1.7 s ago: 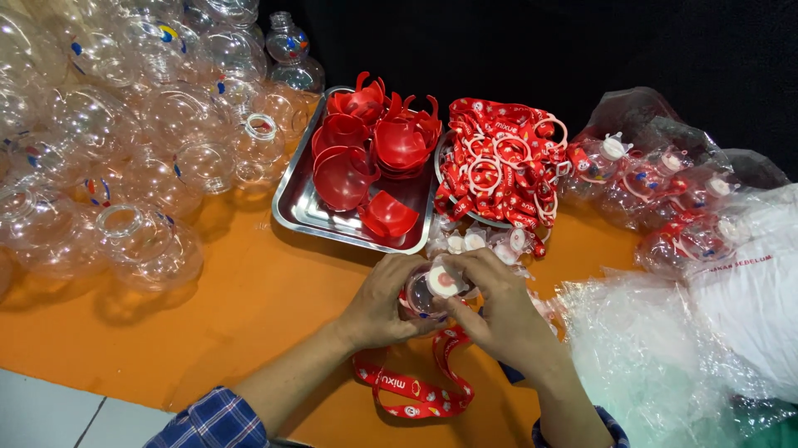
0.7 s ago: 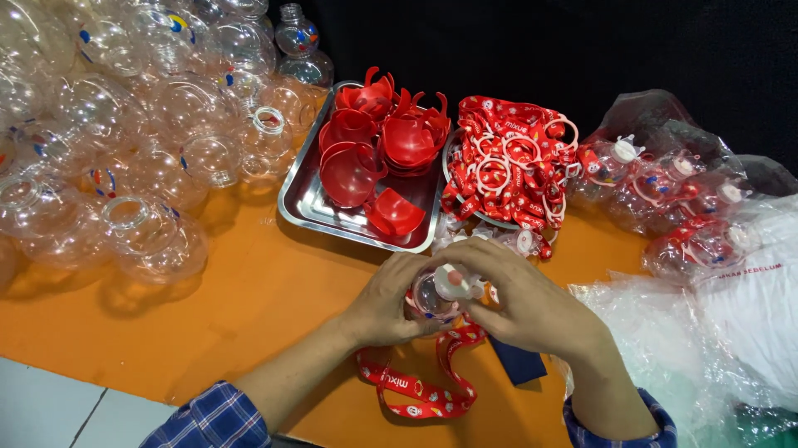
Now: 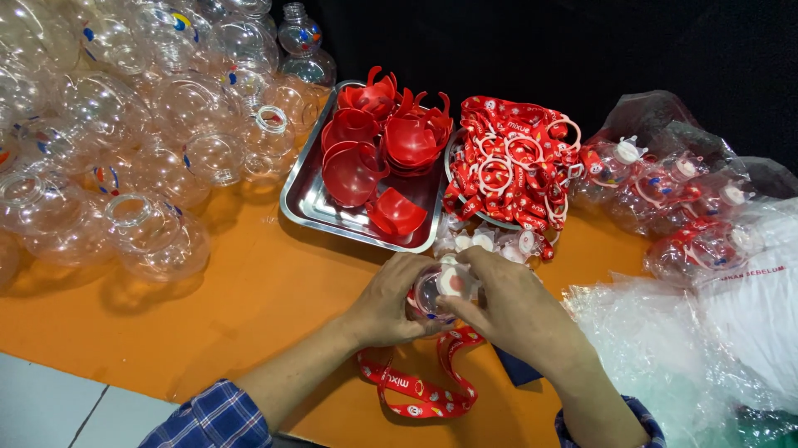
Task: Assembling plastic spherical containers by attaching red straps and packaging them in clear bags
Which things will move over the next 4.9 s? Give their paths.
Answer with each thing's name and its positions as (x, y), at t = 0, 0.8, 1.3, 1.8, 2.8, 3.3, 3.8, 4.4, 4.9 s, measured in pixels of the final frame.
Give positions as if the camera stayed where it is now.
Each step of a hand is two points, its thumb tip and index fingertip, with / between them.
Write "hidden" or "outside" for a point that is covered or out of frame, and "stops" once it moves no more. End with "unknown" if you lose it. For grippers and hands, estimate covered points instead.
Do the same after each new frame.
right hand: (440, 301)/(462, 279) (432, 316)/(450, 241) (453, 313)/(454, 232) (436, 326)/(456, 224) (436, 279)/(458, 236) (448, 294)/(453, 245) (446, 296)/(451, 251) (452, 310)/(454, 238) (458, 316)/(450, 249)

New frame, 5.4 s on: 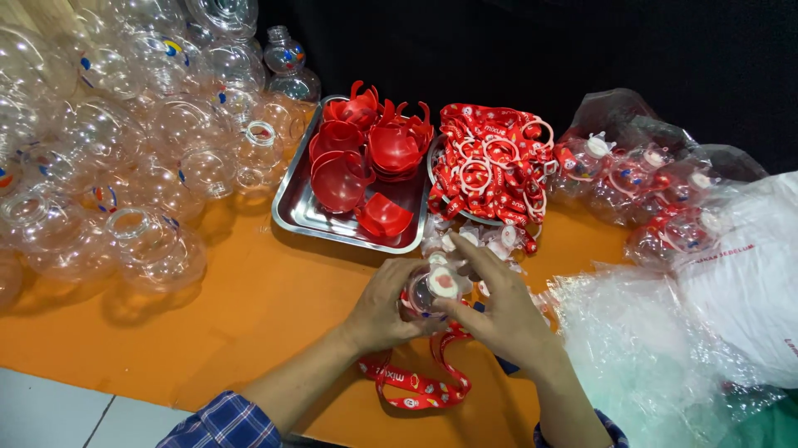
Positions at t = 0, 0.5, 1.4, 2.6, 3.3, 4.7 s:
clear round bottle with red collar and lanyard: (424, 296) (431, 305) (443, 325) (426, 285) stops
left hand: (443, 324)/(429, 270) (422, 342)/(420, 267) (439, 347)/(431, 282) (405, 329)/(399, 267) (358, 286)/(369, 271) (518, 406)/(528, 407)
right hand: (435, 301)/(449, 235) (428, 354)/(457, 273) (490, 294)/(448, 315) (456, 314)/(455, 276) (461, 304)/(457, 305) (599, 355)/(622, 338)

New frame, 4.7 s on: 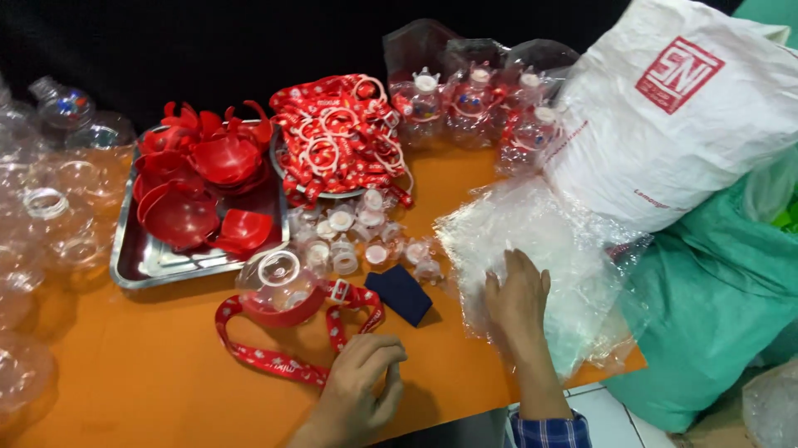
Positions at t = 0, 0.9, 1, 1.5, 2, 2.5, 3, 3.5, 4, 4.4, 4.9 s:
clear plastic bag: (524, 255) (483, 252) (457, 271) (442, 318) (426, 355) (402, 365) (371, 376) (365, 375) (364, 400) (331, 400) (317, 409)
left hand: (395, 362)/(402, 359) (439, 316)/(435, 282) (432, 301)/(438, 277) (399, 325)/(420, 317) (371, 373)/(376, 357) (326, 395)/(338, 388) (289, 403)/(300, 377) (249, 397)/(269, 392) (233, 418)/(243, 357) (298, 392)/(300, 346) (281, 400)/(280, 350)
right hand: (493, 276)/(508, 252) (475, 311)/(467, 284) (455, 334)/(436, 305) (503, 291)/(497, 284) (483, 307)/(477, 293) (480, 293)/(474, 289) (439, 317)/(439, 271) (422, 295)/(416, 296) (366, 337)/(367, 331) (353, 329)/(366, 289) (338, 360)/(332, 335)

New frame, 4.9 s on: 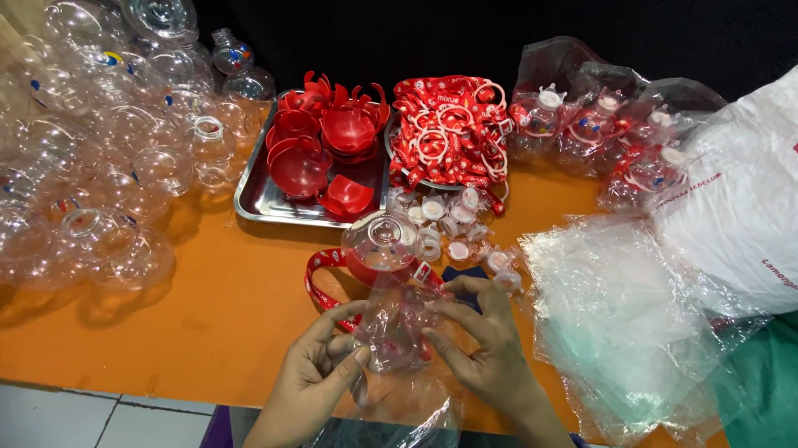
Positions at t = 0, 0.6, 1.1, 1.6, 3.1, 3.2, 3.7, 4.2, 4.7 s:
clear plastic bag: (399, 371) (377, 394) (368, 385) (370, 357) (373, 240) (367, 243) (373, 238) (377, 236) (378, 230)
left hand: (369, 351)/(373, 308) (381, 316)/(387, 305) (365, 292)/(365, 306) (357, 267)/(354, 272) (333, 214)/(341, 224) (296, 182)/(352, 214) (380, 288)/(368, 212) (378, 313)/(373, 213) (379, 297)/(375, 209)
right hand: (427, 331)/(427, 306) (407, 324)/(402, 331) (406, 301)/(399, 308) (419, 272)/(420, 272) (422, 211)/(412, 206) (458, 209)/(436, 191) (376, 307)/(395, 222) (385, 319)/(420, 215) (381, 293)/(401, 244)

